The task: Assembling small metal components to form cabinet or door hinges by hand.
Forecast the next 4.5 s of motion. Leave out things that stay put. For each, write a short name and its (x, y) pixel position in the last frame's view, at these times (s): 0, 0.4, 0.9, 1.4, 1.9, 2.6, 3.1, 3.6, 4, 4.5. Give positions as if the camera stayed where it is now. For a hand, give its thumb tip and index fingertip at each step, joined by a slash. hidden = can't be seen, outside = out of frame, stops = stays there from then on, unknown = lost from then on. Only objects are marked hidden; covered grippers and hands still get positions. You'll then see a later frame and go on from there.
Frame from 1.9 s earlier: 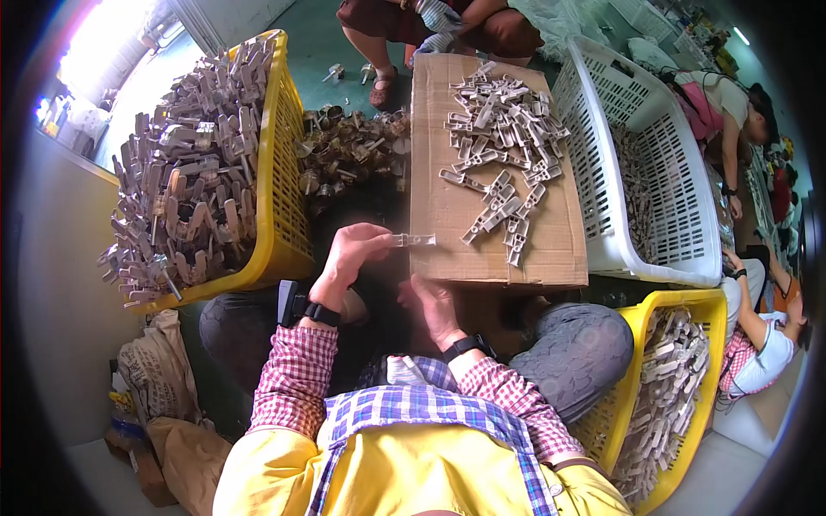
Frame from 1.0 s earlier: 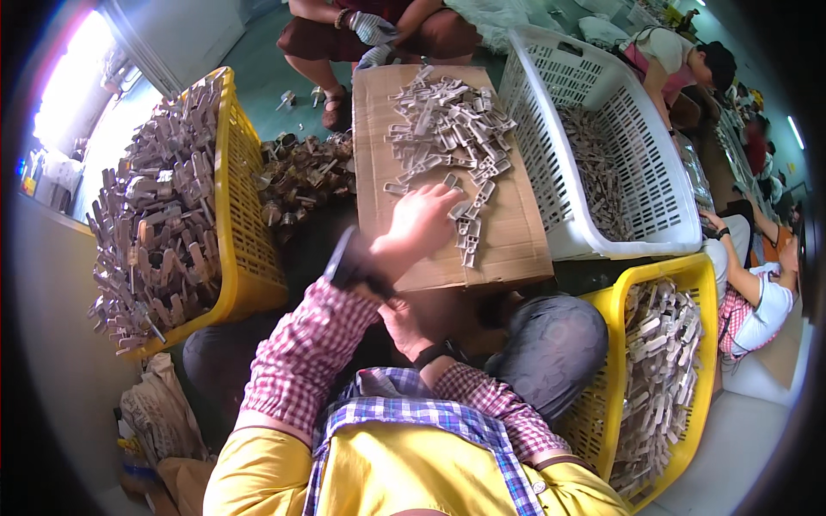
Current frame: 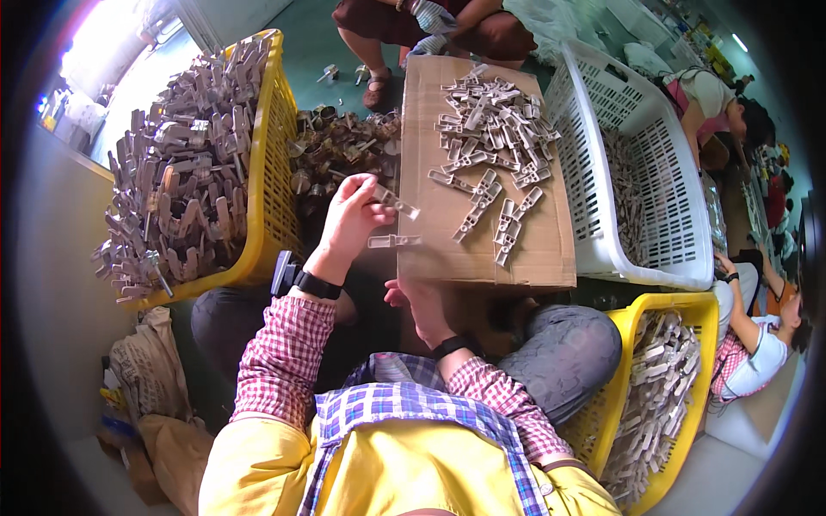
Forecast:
beige slotted hinge piece: (450, 181) (450, 181) (450, 181) (450, 181) (452, 185) (399, 196) (394, 191) (400, 196) stops
left hand: (372, 184)/(373, 180) (379, 205)/(371, 205) (386, 212)/(384, 210) (381, 202)/(380, 195) (432, 186)/(431, 177) (384, 194)/(386, 192) (379, 191)/(382, 190) (385, 194)/(386, 191) stops

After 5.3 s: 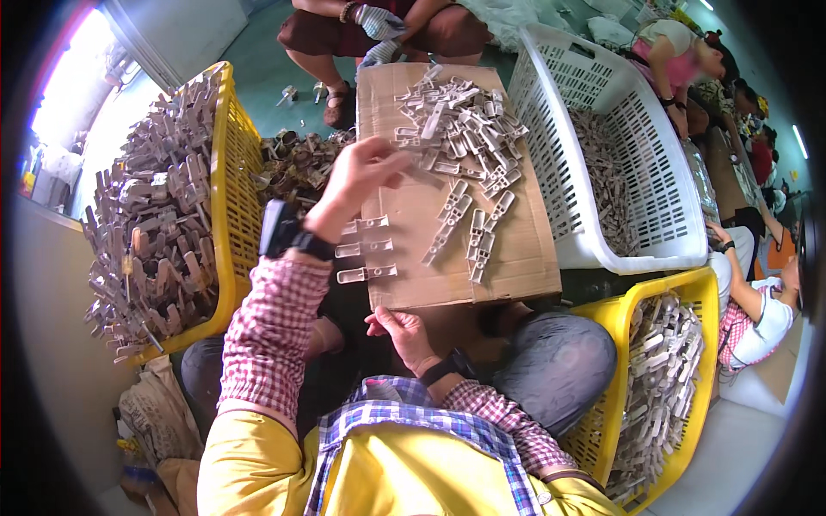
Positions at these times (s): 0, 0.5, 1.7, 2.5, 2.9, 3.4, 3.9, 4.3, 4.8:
beige slotted hinge piece: (413, 157) (365, 200) stops
beige slotted hinge piece: (453, 200) (453, 200) (453, 200) (392, 165) (359, 148) (359, 178) (362, 181) stops
left hand: (404, 156)/(402, 157) (350, 201)/(351, 198) (347, 204)/(346, 200) (470, 201)/(468, 191) (346, 151)/(349, 147) (346, 178)/(348, 176) (347, 181)/(349, 180) (348, 185)/(350, 184) (417, 193)/(414, 181)

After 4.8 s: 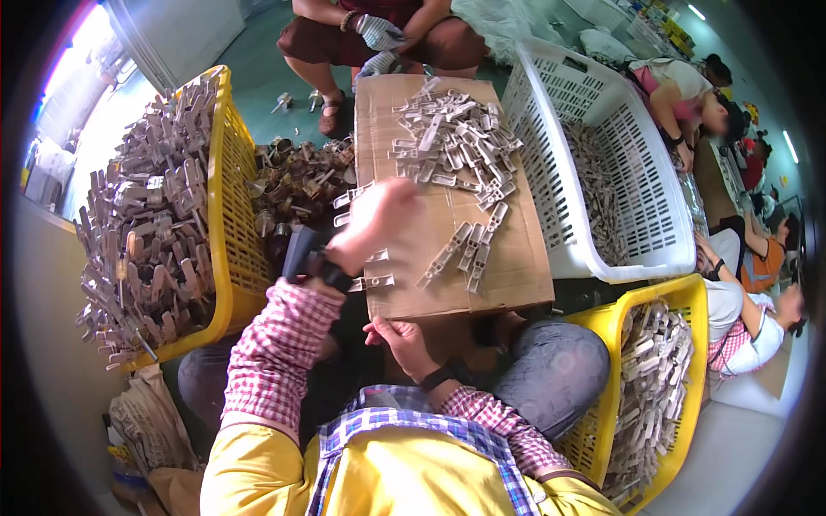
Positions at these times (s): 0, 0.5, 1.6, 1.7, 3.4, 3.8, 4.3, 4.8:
beige slotted hinge piece: (456, 240) hidden (361, 174) stops
round hub with metal rod: hidden hidden hidden hidden hidden (306, 185) (376, 232) (381, 258)
left hand: (414, 204)/(411, 192) (459, 232)/(461, 215) (350, 171)/(349, 173) (350, 172)/(349, 173) (335, 206)/(336, 206) (308, 186)/(311, 186) (368, 266)/(367, 258) (380, 284)/(372, 276)
right hand: (379, 320)/(367, 331) (381, 325)/(375, 335) (384, 327)/(375, 336) (384, 327)/(375, 336) (388, 334)/(378, 341) (372, 325)/(362, 335) (379, 307)/(366, 318) (382, 309)/(372, 321)

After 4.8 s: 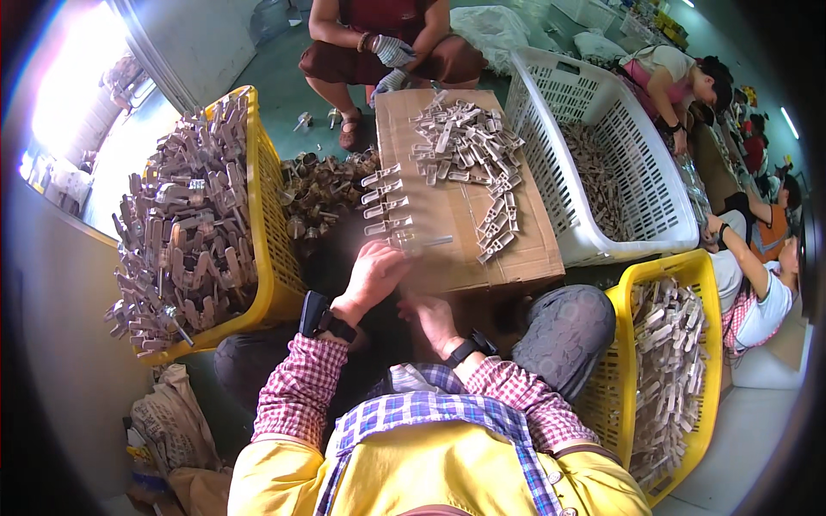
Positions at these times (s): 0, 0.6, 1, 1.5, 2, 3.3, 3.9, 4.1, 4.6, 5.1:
round hub with metal rod: (408, 245) (409, 247) (403, 246) (403, 233) (407, 224) (402, 196) (405, 175) (389, 186) (388, 175) (387, 165)
left hand: (408, 268)/(400, 262) (407, 276)/(406, 266) (413, 268)/(408, 263) (395, 246)/(383, 235) (422, 244)/(415, 208) (396, 212)/(397, 176) (397, 199)/(396, 179) (397, 189)/(393, 178) (393, 191)/(396, 153) (389, 165)/(383, 154)
right hand: (411, 292)/(401, 305) (408, 264)/(402, 278) (409, 252)/(408, 212) (412, 250)/(400, 224) (414, 242)/(403, 206) (410, 159)/(409, 146) (406, 173)/(403, 162) (395, 207)/(393, 160) (393, 183)/(386, 170) (395, 176)/(388, 140)

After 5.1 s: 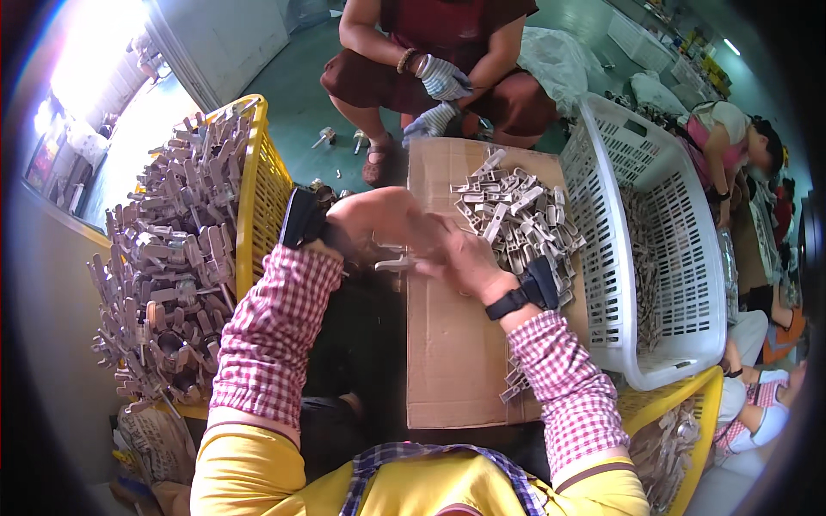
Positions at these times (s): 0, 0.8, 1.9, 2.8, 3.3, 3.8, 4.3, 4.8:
round hub with metal rod: (416, 249) (408, 208) (425, 257) (423, 250) (427, 236) (424, 209) (429, 196) (435, 205)
left hand: (418, 249)/(412, 225) (409, 210)/(420, 191) (424, 275)/(430, 228) (418, 265)/(421, 230) (420, 252)/(432, 219) (425, 201)/(423, 184) (426, 206)/(429, 171) (429, 216)/(426, 186)
right hand: (423, 269)/(421, 220) (424, 221)/(423, 183) (426, 274)/(435, 224) (423, 278)/(427, 230) (427, 223)/(429, 220) (428, 222)/(432, 182) (433, 211)/(434, 162) (432, 222)/(437, 185)

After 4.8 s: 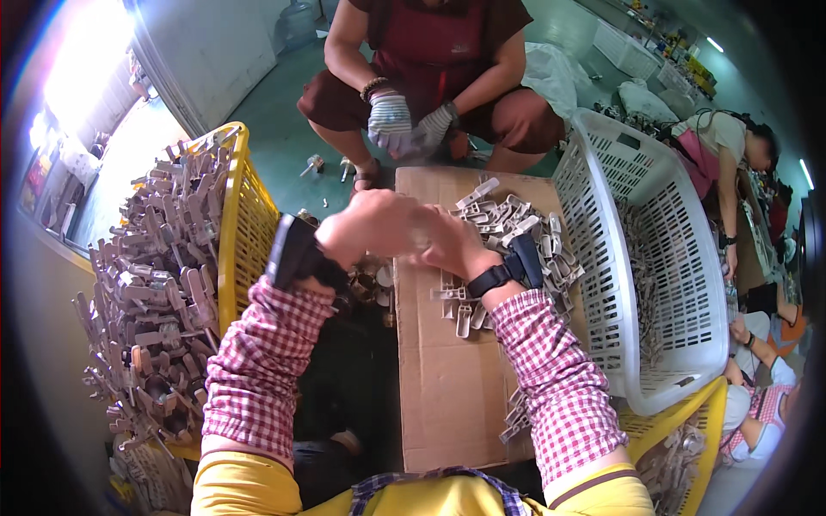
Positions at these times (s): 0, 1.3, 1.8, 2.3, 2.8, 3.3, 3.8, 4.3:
round hub with metal rod: (418, 239) (403, 261) (406, 263) (401, 256) (423, 294) outside outside (654, 509)
left hand: (412, 252)/(408, 219) (406, 165)/(405, 182) (407, 279)/(411, 270) (388, 300)/(400, 291) (375, 312)/(416, 320) outside/(473, 490) outside outside/(581, 475)
right hand: (416, 256)/(419, 217) (406, 293)/(423, 254) (410, 295)/(426, 250) (412, 283)/(424, 244) (440, 308)/(418, 315) (550, 507)/(458, 497) outside outside/(659, 500)

